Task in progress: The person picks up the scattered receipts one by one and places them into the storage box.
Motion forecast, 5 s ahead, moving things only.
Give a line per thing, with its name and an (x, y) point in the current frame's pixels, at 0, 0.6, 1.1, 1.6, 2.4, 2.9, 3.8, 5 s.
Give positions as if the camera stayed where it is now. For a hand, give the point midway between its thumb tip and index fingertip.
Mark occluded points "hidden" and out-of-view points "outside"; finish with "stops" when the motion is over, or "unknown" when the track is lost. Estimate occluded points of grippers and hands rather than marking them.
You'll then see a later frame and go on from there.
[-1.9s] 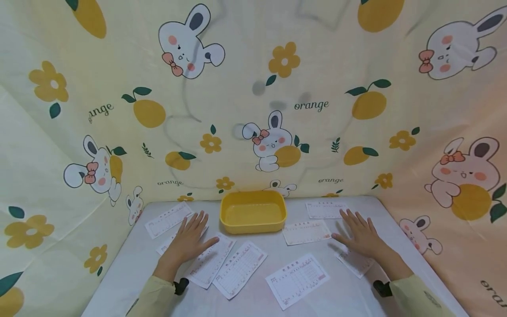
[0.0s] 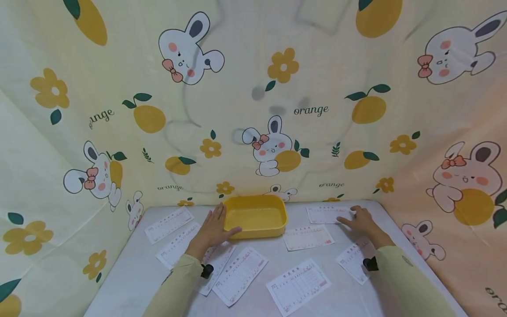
white paper receipt: (330, 214) (329, 213) (330, 214) (330, 214) (330, 213) (329, 213) (330, 207) (295, 204)
right hand: (350, 214) (353, 217) (352, 219) (353, 220) (352, 218) (353, 218) (358, 211) (323, 207)

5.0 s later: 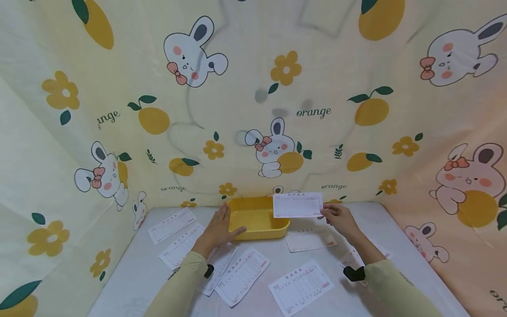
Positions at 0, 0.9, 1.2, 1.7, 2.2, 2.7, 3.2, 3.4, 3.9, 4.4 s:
white paper receipt: (298, 205) (276, 209) (270, 210) (264, 212) (261, 215) (261, 216) (261, 217) (262, 218) (252, 224) (252, 224)
right hand: (325, 208) (301, 209) (296, 210) (289, 212) (284, 214) (284, 215) (285, 215) (286, 215) (293, 217) (309, 220)

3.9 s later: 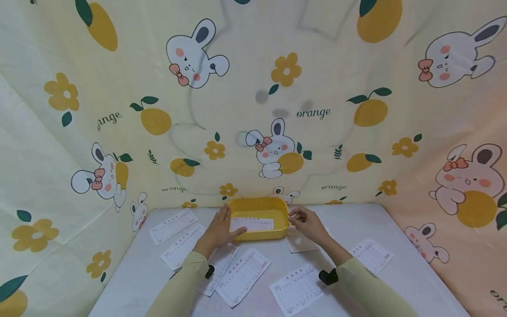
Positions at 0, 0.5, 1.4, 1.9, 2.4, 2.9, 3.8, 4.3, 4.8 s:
pinkish white paper receipt: (303, 242) (303, 242) (303, 242) (303, 242) (310, 240) (308, 239) (308, 239) (311, 240) (313, 237)
right hand: (294, 218) (309, 221) (327, 228) (332, 231) (333, 237) (331, 238) (331, 237) (334, 234) (339, 232)

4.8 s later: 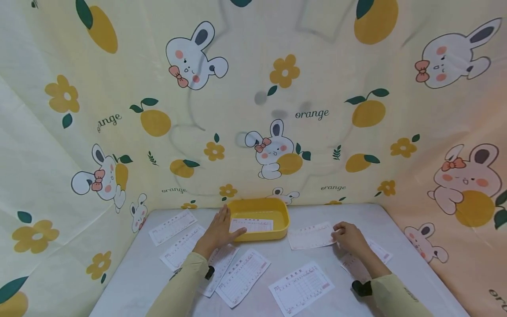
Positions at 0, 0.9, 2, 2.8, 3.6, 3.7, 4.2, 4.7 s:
pinkish white paper receipt: (311, 236) (317, 221) (305, 208) (285, 210) (269, 211) (267, 211) (263, 214) (263, 217)
right hand: (339, 232) (344, 221) (333, 212) (311, 214) (294, 212) (293, 212) (288, 214) (285, 215)

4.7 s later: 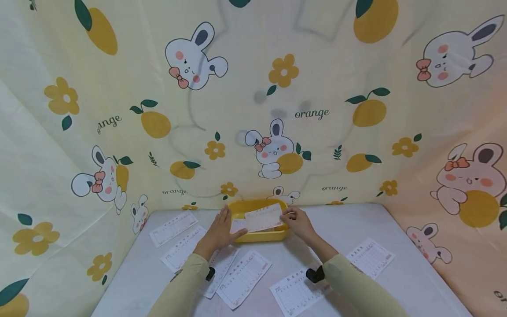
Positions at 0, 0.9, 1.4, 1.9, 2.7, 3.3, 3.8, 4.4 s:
right hand: (286, 216) (287, 217) (288, 216) (294, 218) (313, 225) (326, 228) (339, 234) (357, 238)

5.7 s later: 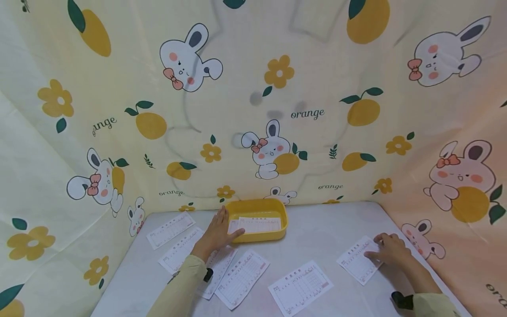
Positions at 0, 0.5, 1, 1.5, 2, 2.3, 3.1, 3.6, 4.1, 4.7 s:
white paper receipt: (363, 260) (362, 260) (360, 258) (357, 257) (351, 247) (348, 237) (331, 220) (317, 216) (301, 214) (285, 212)
right hand: (374, 248) (374, 249) (375, 247) (378, 245) (379, 235) (378, 229) (361, 220) (346, 214) (329, 211) (311, 208)

